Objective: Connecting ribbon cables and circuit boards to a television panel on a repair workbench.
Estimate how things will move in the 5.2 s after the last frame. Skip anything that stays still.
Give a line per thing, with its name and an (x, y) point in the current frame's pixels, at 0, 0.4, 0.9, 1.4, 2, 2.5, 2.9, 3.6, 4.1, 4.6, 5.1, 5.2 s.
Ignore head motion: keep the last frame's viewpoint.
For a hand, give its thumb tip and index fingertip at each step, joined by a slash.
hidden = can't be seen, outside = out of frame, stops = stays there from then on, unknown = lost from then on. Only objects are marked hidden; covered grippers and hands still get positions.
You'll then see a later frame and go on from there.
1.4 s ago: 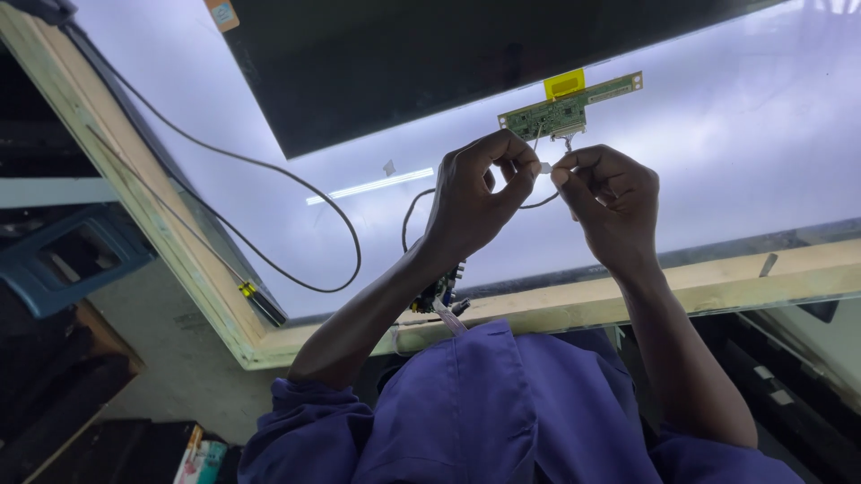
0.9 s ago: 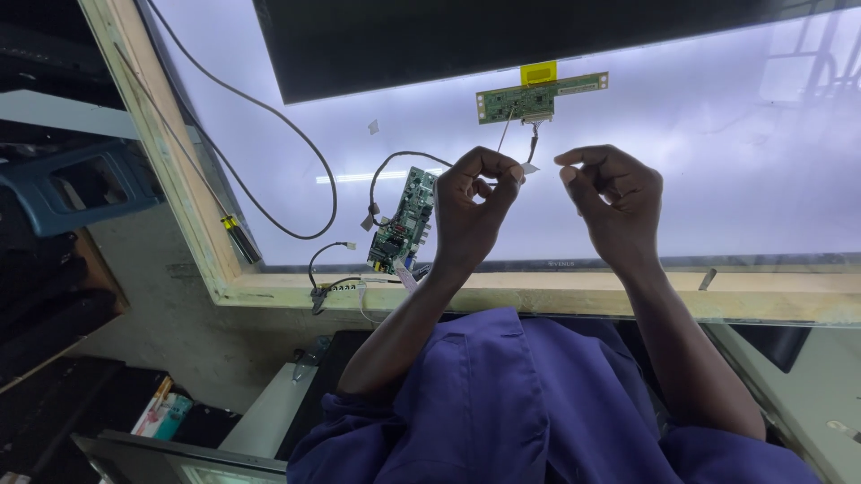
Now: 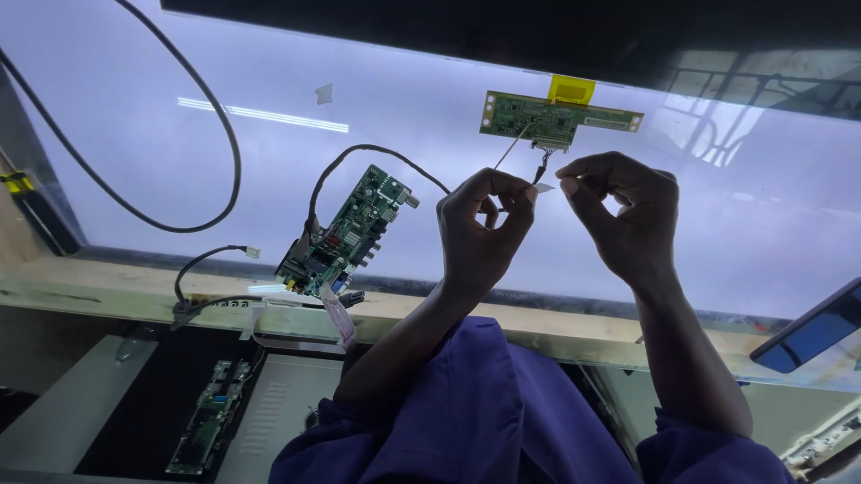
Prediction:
small piece of translucent white tape: (543, 188) (545, 181) (552, 181) (555, 185) (545, 194) (551, 182) (551, 175) (538, 122) (551, 105) stops
left hand: (532, 194)/(533, 195) (526, 179)/(533, 183) (531, 184)/(537, 178) (549, 194)/(548, 189) (535, 200)/(537, 200) (536, 192)/(536, 182) (538, 183)/(542, 183) (525, 129)/(517, 130) (540, 108)/(531, 115) (548, 102)/(536, 113) stops
right hand: (563, 181)/(562, 180) (558, 175)/(556, 168) (558, 179)/(560, 179) (563, 190)/(560, 184) (555, 192)/(560, 179) (562, 177)/(558, 178) (562, 171)/(556, 171) (556, 76)/(543, 103) (574, 62)/(566, 98) (584, 58)/(571, 94) stops

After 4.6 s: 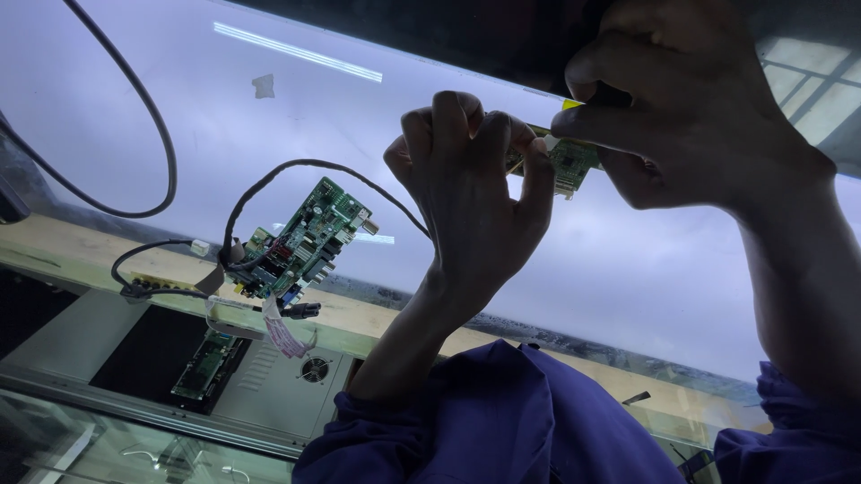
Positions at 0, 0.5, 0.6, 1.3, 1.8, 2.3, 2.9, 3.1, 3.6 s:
right hand: (601, 85)/(576, 130) (606, 83)/(578, 130) (606, 82)/(578, 132) (603, 85)/(572, 135) (592, 84)/(563, 137) (590, 87)/(557, 137) (589, 90)/(566, 134) (583, 107)/(574, 134) (555, 126)/(574, 143)

